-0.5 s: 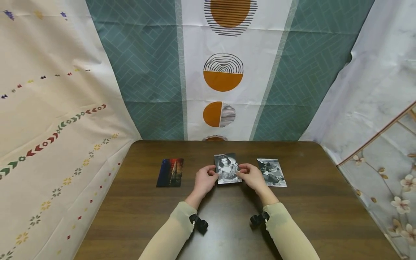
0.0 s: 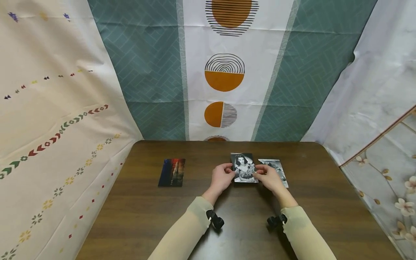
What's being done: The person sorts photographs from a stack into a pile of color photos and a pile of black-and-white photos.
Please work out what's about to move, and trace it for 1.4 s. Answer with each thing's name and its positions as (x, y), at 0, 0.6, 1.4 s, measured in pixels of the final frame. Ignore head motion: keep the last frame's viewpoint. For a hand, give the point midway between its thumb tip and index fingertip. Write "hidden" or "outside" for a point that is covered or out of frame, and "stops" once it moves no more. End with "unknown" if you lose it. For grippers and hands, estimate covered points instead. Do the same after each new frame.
black-and-white portrait photo of a woman: (244, 168) (266, 169) (273, 171)
left hand: (232, 169) (255, 171) (262, 174)
right hand: (253, 171) (276, 173) (282, 175)

